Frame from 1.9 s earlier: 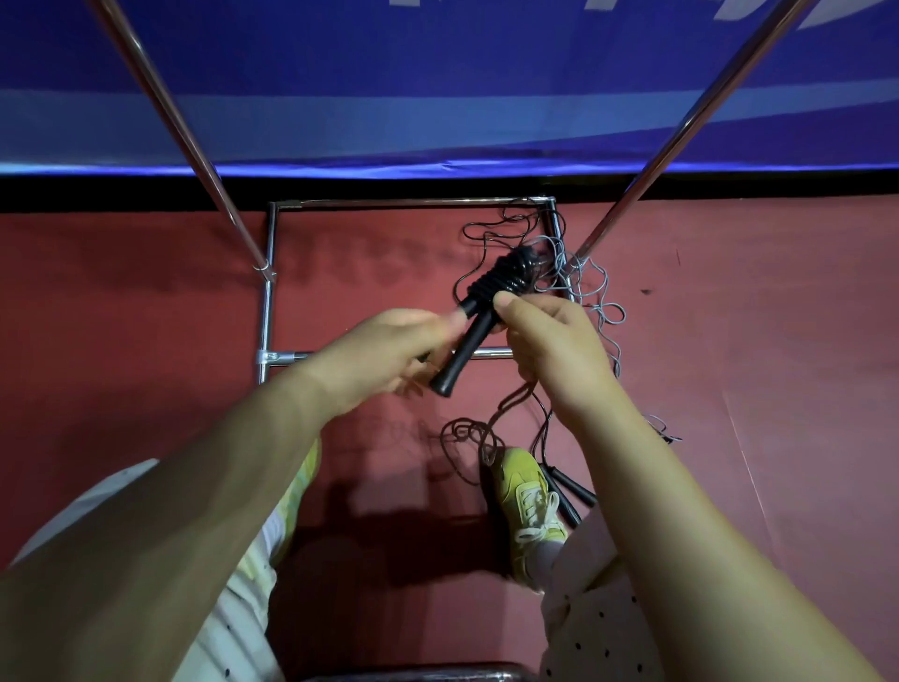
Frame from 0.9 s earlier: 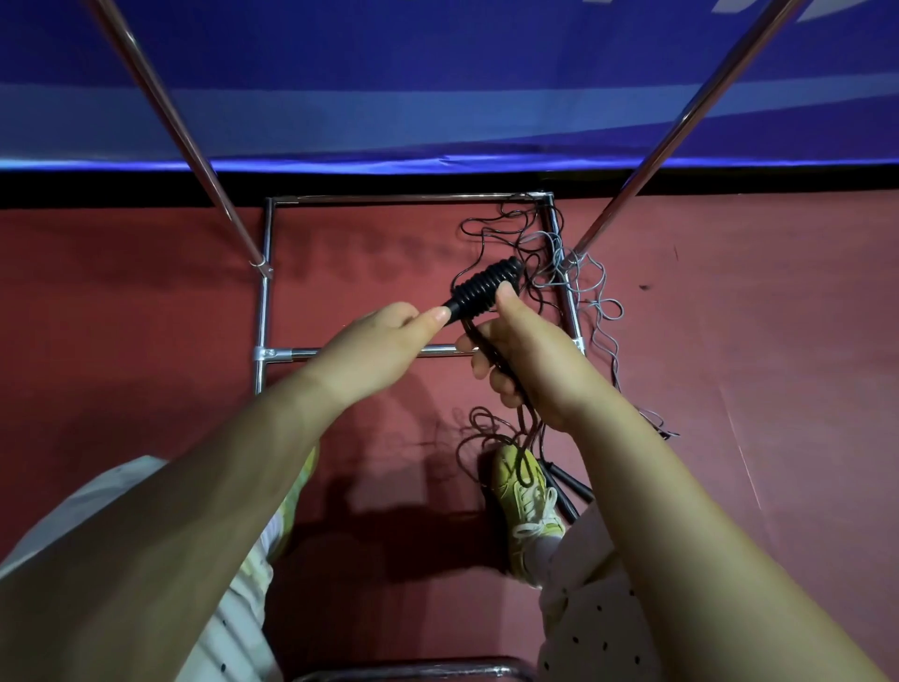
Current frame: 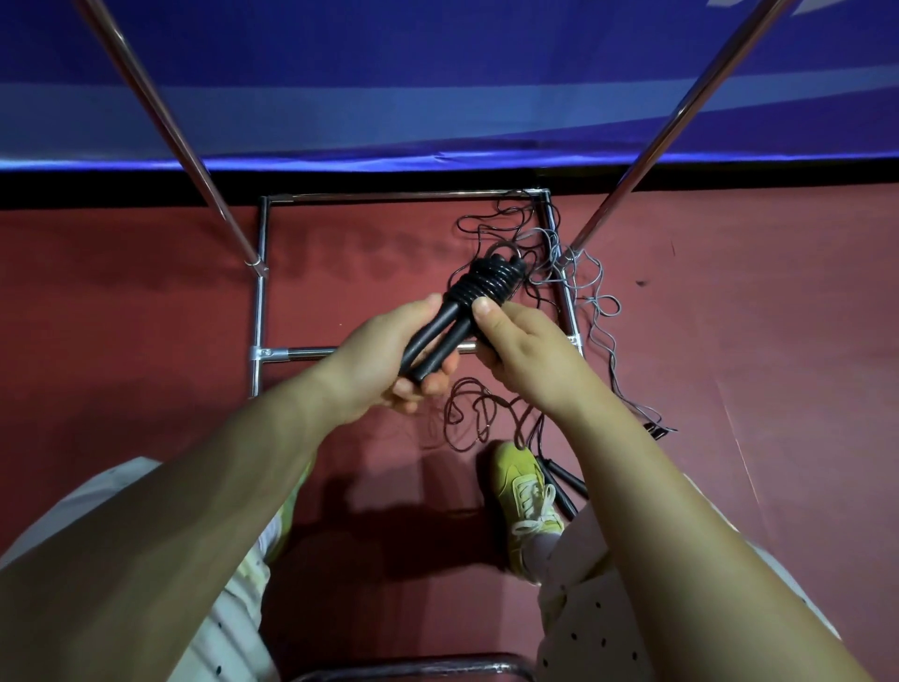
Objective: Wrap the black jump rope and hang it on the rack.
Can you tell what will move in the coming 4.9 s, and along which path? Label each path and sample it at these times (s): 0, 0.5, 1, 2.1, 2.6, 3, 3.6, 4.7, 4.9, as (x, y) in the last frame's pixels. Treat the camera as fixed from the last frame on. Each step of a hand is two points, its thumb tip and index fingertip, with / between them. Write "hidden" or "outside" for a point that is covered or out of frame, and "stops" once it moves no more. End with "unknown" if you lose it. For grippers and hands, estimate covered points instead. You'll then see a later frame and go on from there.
black jump rope: (473, 295) (450, 279) (474, 303) (468, 275) (483, 297) (487, 287) (420, 230) (463, 270) (473, 287)
left hand: (442, 293)/(457, 368) (425, 290)/(435, 337) (465, 344)/(433, 339) (433, 289)/(425, 338) (461, 304)/(456, 363) (455, 291)/(464, 364) (378, 237)/(414, 296) (439, 295)/(425, 302) (461, 329)/(420, 321)
right hand: (468, 295)/(479, 345) (491, 282)/(455, 367) (462, 298)/(466, 361) (473, 286)/(443, 353) (477, 310)/(490, 344) (484, 291)/(486, 342) (452, 338)/(461, 354) (461, 289)/(461, 342) (461, 292)/(487, 355)

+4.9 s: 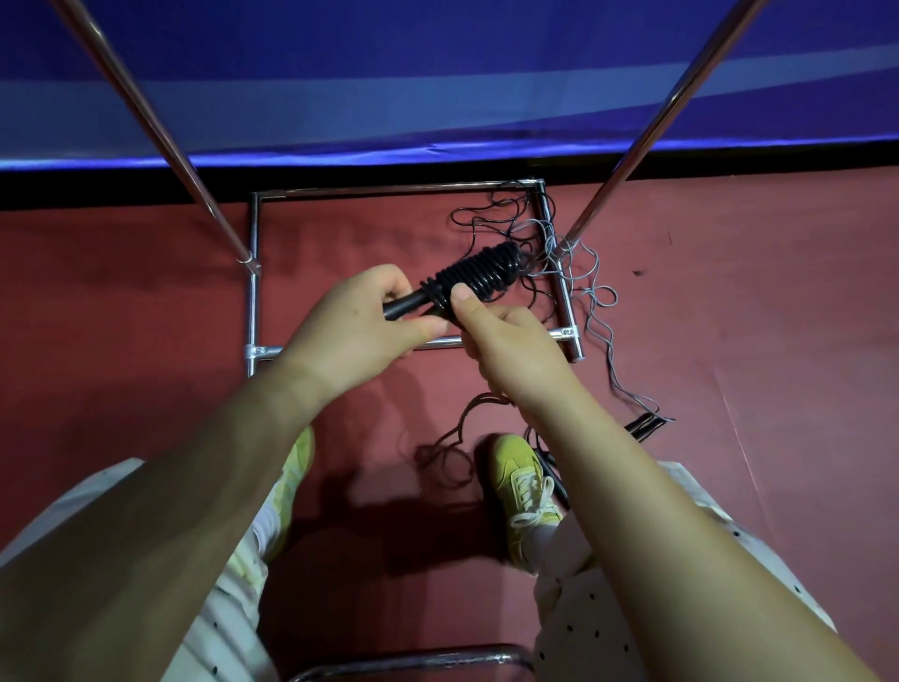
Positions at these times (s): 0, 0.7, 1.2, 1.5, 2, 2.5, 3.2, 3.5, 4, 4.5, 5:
black jump rope: (464, 280) (477, 308) (469, 288) (466, 295) (449, 302) (473, 302) (458, 298) (450, 309) (462, 297) (454, 302) (453, 299)
left hand: (453, 323)/(411, 316) (460, 347)/(425, 342) (448, 313)/(466, 346) (453, 331)/(451, 347) (430, 334)/(411, 328) (459, 307)/(456, 349) (445, 346)/(426, 359) (429, 348)/(396, 348) (430, 312)/(458, 355) (432, 324)/(427, 345) (439, 333)/(422, 332)
right hand: (452, 286)/(480, 349) (461, 291)/(468, 349) (469, 267)/(457, 336) (478, 279)/(441, 354) (452, 300)/(443, 373) (466, 282)/(463, 349) (466, 289)/(454, 354) (452, 303)/(453, 373) (465, 286)/(463, 331) (456, 297)/(471, 363) (459, 290)/(460, 348)

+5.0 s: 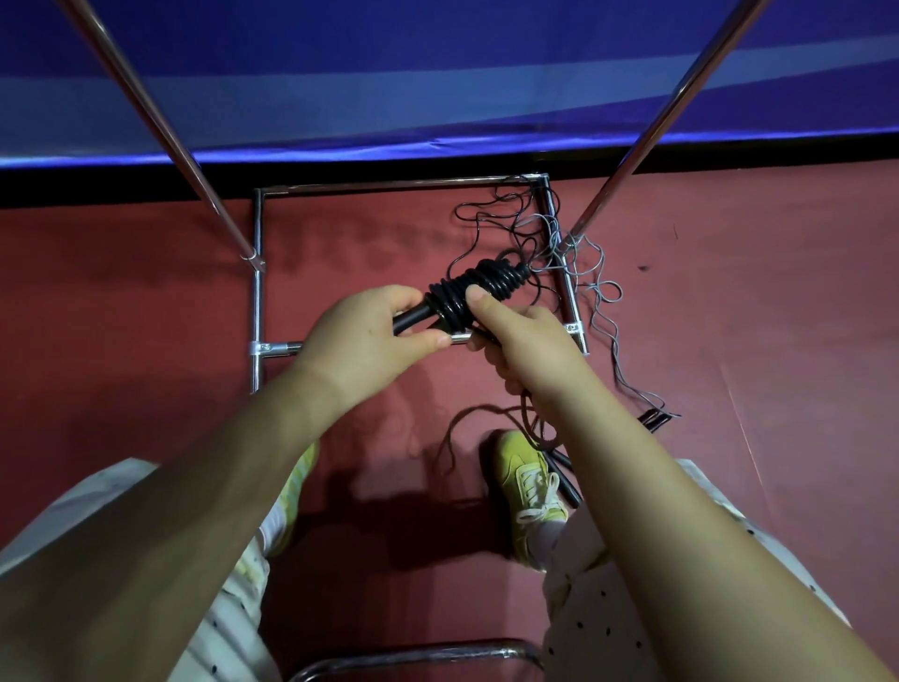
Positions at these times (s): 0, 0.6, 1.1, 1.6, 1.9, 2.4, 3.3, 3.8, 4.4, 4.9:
black jump rope: (459, 295) (461, 306) (451, 309) (457, 297) (462, 303) (450, 295) (457, 311) (446, 336) (440, 323) (448, 317)
left hand: (445, 330)/(428, 328) (431, 297)/(442, 361) (441, 318)/(410, 342) (460, 351)/(423, 335) (419, 260)/(460, 390) (437, 276)/(436, 359) (428, 287)/(455, 394) (438, 291)/(431, 394) (432, 294)/(423, 358) (444, 296)/(433, 343)
right hand: (466, 286)/(466, 344) (463, 309)/(471, 348) (459, 292)/(448, 343) (454, 289)/(473, 325) (468, 304)/(480, 334) (454, 294)/(467, 361) (478, 310)/(485, 324) (454, 330)/(465, 362) (449, 314)/(462, 367) (453, 303)/(461, 332)

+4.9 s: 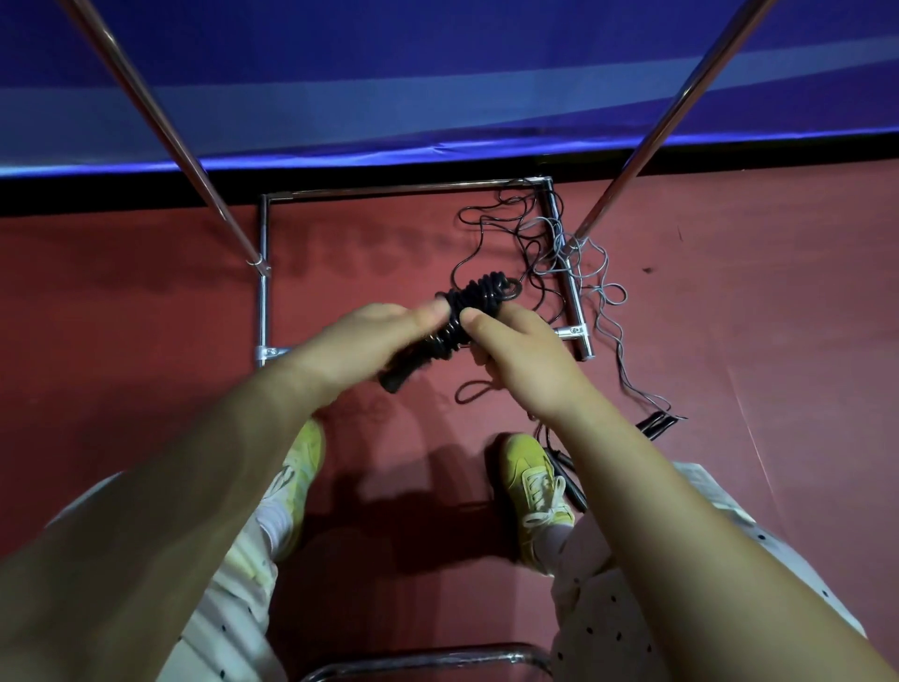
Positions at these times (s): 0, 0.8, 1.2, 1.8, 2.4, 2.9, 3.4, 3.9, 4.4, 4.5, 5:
black jump rope: (454, 322) (453, 313) (451, 324) (455, 314) (434, 349) (424, 339) (428, 335) (438, 358) (433, 347) (430, 340) (410, 329)
left hand: (450, 302)/(439, 347) (442, 292)/(437, 354) (436, 299)/(439, 364) (447, 315)/(461, 304) (448, 292)/(463, 361) (439, 304)/(444, 347) (456, 334)/(438, 315) (460, 358)/(469, 339) (464, 380)/(464, 342) (459, 372)/(465, 336) (426, 339)/(442, 313)
right hand: (459, 308)/(467, 337) (468, 307)/(478, 342) (464, 334)/(459, 325) (467, 302)/(467, 374) (465, 335)/(471, 369) (454, 325)/(484, 372) (478, 290)/(444, 368) (477, 291)/(455, 373) (490, 284)/(433, 340) (501, 288)/(444, 342) (481, 327)/(483, 363)

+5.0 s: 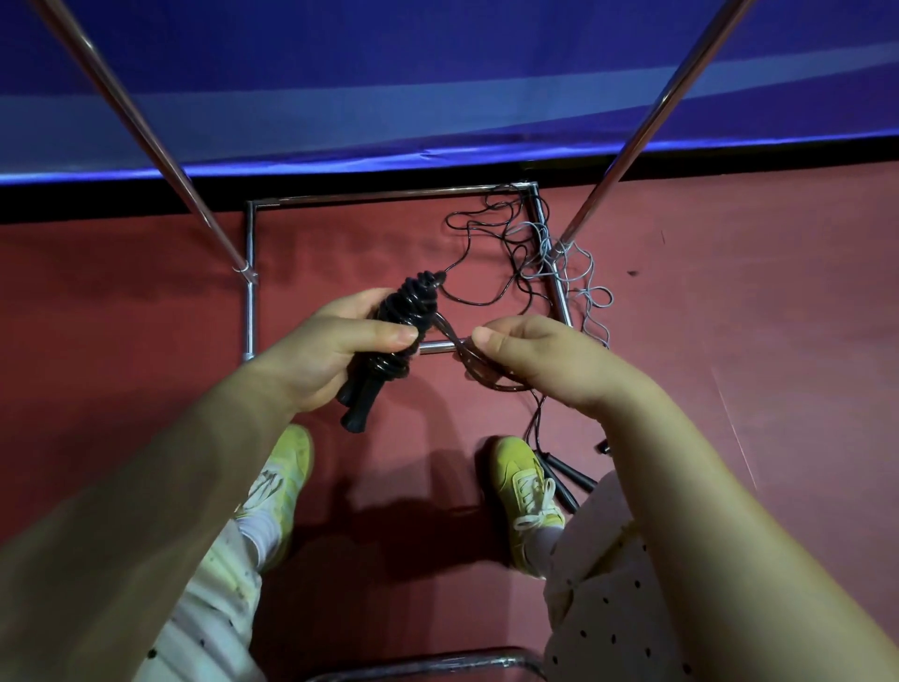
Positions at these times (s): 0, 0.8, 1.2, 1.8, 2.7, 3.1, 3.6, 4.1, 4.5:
black jump rope: (395, 335) (392, 334) (409, 347) (423, 327) (410, 350) (400, 352) (378, 310) (369, 312) (378, 308)
left hand: (410, 345)/(426, 319) (414, 339)/(425, 319) (446, 362)/(433, 314) (430, 318)/(455, 332) (419, 325)/(441, 286) (424, 355)/(439, 329) (388, 312)/(402, 299) (391, 305)/(400, 297) (385, 307)/(407, 293)
right hand: (466, 331)/(468, 367) (452, 348)/(463, 366) (444, 324)/(444, 370) (452, 296)/(458, 341) (438, 311)/(428, 361) (436, 327)/(448, 393) (448, 344)/(427, 392) (434, 343)/(449, 360) (446, 323)/(437, 339)

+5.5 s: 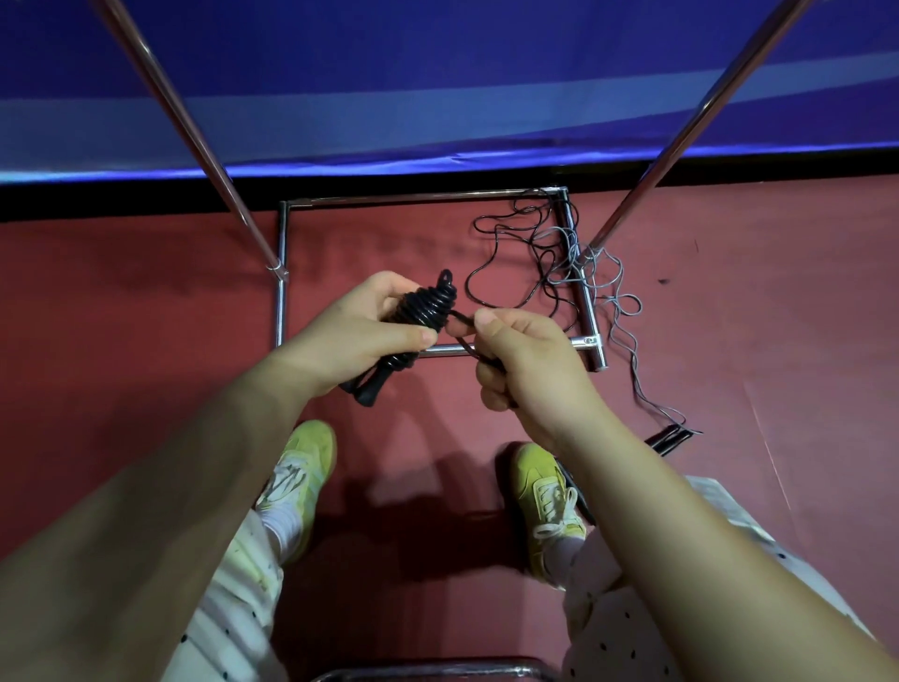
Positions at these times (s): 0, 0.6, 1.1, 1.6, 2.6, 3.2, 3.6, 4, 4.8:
black jump rope: (410, 326) (401, 342) (408, 332) (396, 323) (405, 326) (426, 330) (426, 332) (435, 351) (427, 367)
left hand: (438, 339)/(433, 300) (440, 327)/(437, 324) (420, 311)/(439, 307) (420, 296)/(418, 297) (406, 282)/(458, 300) (442, 288)/(464, 297) (444, 291)/(458, 295) (464, 315)/(471, 301) (454, 339)/(463, 317)
right hand: (474, 314)/(446, 332) (484, 322)/(461, 340) (504, 308)/(489, 354) (470, 344)/(506, 337) (463, 284)/(494, 254) (491, 258)/(463, 240) (482, 291)/(460, 291) (480, 322)/(484, 275) (464, 318)/(473, 329)

